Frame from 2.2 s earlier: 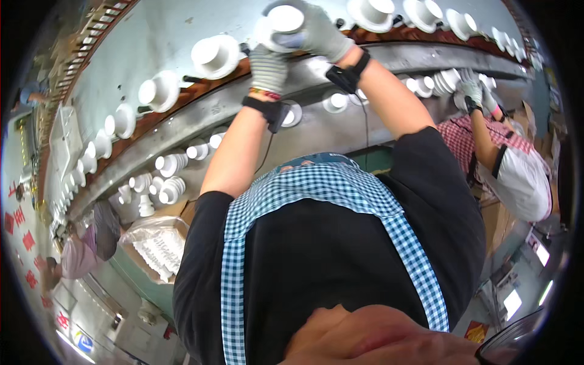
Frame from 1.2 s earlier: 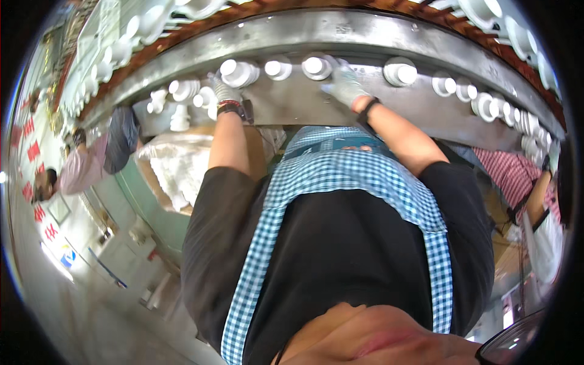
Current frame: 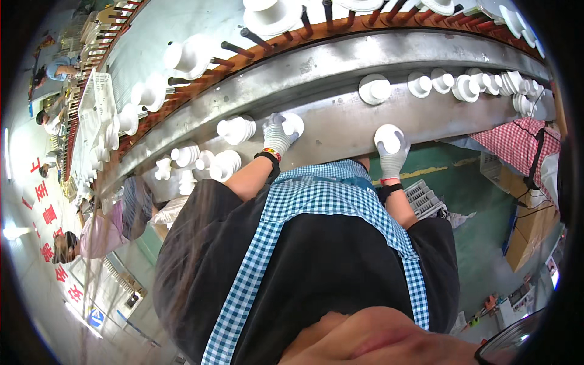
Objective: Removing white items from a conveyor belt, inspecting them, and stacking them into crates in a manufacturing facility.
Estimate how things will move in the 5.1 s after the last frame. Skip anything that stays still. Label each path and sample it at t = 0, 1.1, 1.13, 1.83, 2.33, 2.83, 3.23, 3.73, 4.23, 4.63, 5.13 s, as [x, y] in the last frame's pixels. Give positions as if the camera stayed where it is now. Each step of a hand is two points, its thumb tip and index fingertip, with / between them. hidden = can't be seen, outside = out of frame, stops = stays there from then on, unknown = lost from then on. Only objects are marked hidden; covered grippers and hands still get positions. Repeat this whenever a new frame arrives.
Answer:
short stack of white plastic cups: [390, 140] [424, 86] [423, 85] [451, 83] [433, 83] [411, 83] [434, 81] [137, 62] [127, 96] [96, 129] [277, 15]
small stack of white plastic cups: [290, 126] [389, 89] [388, 89] [382, 90] stops
left hand: [295, 133]/[282, 116] [392, 87]/[380, 75] [389, 87]/[377, 74] [367, 90]/[359, 80] [351, 95]/[346, 89] [338, 99]/[335, 95] [230, 51]/[208, 50] [177, 67]/[183, 59] [148, 91]/[148, 81] [141, 97]/[138, 92] [167, 99]/[175, 93]
right hand: [380, 143]/[396, 131] [412, 86]/[422, 78] [410, 87]/[420, 80] [438, 82]/[451, 76] [423, 82]/[432, 77] [403, 85]/[416, 72] [442, 90]/[433, 68] [140, 41]/[150, 40] [139, 92]/[136, 68] [118, 115]/[110, 100] outside

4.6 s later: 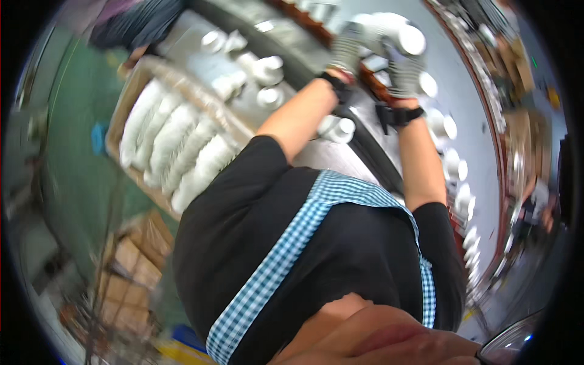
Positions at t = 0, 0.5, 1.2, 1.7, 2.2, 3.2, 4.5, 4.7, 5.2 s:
short stack of white plastic cups: [399, 36] [465, 208] [465, 174] [453, 151] [449, 124] [470, 207] hidden hidden hidden
long stack of nested white cups: [203, 173] [203, 173] [203, 173] [203, 173] hidden hidden [256, 191] [273, 196] [274, 202]
left hand: [360, 37]/[365, 31] [424, 139]/[425, 142] [445, 173]/[446, 169] [431, 150]/[433, 144] [422, 112]/[426, 111] [458, 213]/[459, 208] [236, 225]/[226, 226] [239, 230]/[233, 226] [243, 236]/[243, 232]
right hand: [384, 45]/[399, 34] [478, 223]/[476, 194] [468, 174]/[465, 163] [452, 154]/[459, 143] [450, 124]/[448, 116] [471, 206]/[473, 198] [340, 209]/[342, 194] [299, 178]/[298, 170] [307, 158]/[301, 155]

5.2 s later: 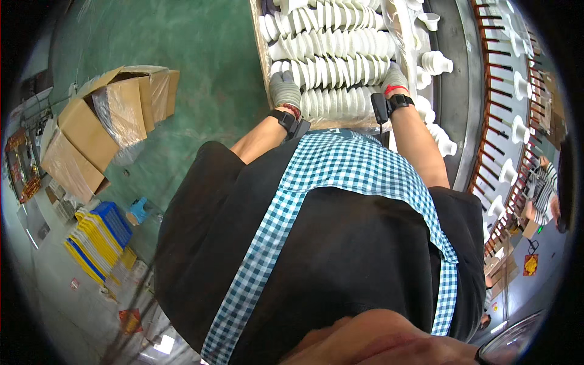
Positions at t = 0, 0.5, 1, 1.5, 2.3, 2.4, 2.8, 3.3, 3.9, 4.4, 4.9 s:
long stack of nested white cups: [333, 72] [331, 63] [421, 139] [429, 164] [453, 180] [453, 195] [415, 177] [416, 153] stops
left hand: [290, 70]/[288, 71] [275, 64]/[273, 66] [363, 90]/[363, 82] [403, 132]/[406, 133] [435, 174]/[447, 164] [432, 183]/[447, 174] [404, 172]/[414, 165] [476, 157]/[486, 156] [490, 138]/[487, 132] [489, 107]/[495, 108] [493, 65]/[491, 69]
right hand: [384, 62]/[377, 59] [388, 57]/[373, 53] [451, 193]/[446, 166] [437, 180]/[447, 182] [453, 183]/[459, 185] [449, 197]/[458, 200] [411, 170]/[420, 178] [453, 215]/[459, 212] [518, 161]/[512, 149] [509, 115]/[517, 118] [522, 85]/[528, 92]

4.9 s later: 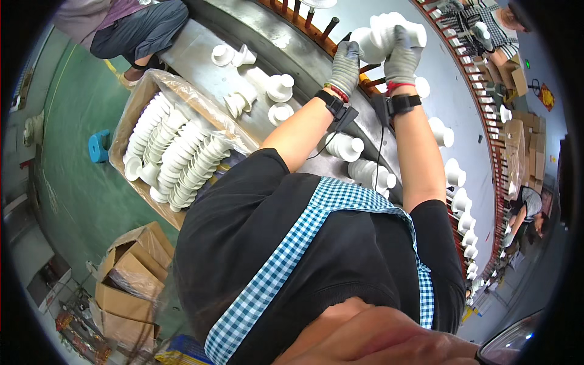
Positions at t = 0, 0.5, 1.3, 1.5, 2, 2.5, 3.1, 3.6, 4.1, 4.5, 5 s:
left hand: [357, 43]/[360, 46] [379, 87]/[383, 88] [428, 213]/[426, 216] [441, 230]/[441, 228] [453, 224]/[456, 219] [450, 213]/[452, 210] [447, 180]/[450, 184] [335, 178]/[336, 166] [206, 195]/[207, 185] [193, 185]/[191, 179] [371, 170]/[372, 164]
right hand: [393, 30]/[404, 26] [462, 196]/[443, 154] [456, 268]/[457, 254] [469, 257]/[470, 252] [474, 234]/[472, 223] [457, 213]/[468, 212] [466, 206]/[466, 205] [388, 214]/[401, 214] [394, 216]/[406, 216] [407, 218]/[410, 220] [400, 219]/[407, 220]

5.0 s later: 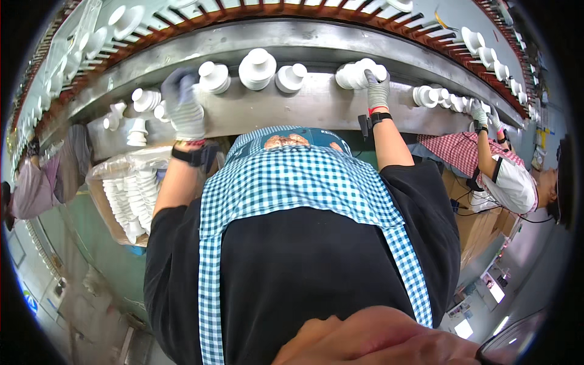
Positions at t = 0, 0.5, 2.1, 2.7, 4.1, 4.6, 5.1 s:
long stack of nested white cups: [151, 196] [151, 196] [151, 196] [169, 196] [175, 186] [212, 136] [205, 124]
medium stack of white plastic cups: [361, 75] [450, 49] [354, 79] [352, 118] stops
left hand: [187, 79]/[186, 74] [392, 26]/[392, 16] [189, 107]/[194, 103] [177, 227]/[176, 219] [157, 211]/[168, 191] [202, 157]/[197, 137] [214, 142]/[213, 121]
right hand: [363, 72]/[376, 67] [454, 44]/[450, 34] [351, 81]/[360, 73] [243, 111]/[235, 98] [242, 139]/[241, 134] [265, 116]/[264, 114] [230, 115]/[235, 107]

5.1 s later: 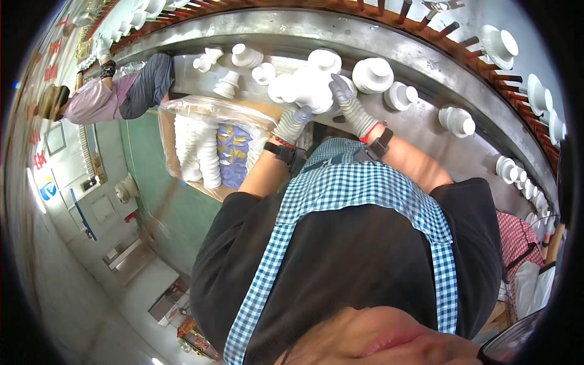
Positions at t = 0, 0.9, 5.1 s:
long stack of nested white cups: [306, 89] [273, 49] [345, 88]
left hand: [310, 109]/[308, 87] [292, 65]/[284, 45] [337, 77]/[341, 78]
right hand: [332, 85]/[333, 78] [300, 51]/[302, 42] [343, 96]/[343, 76]

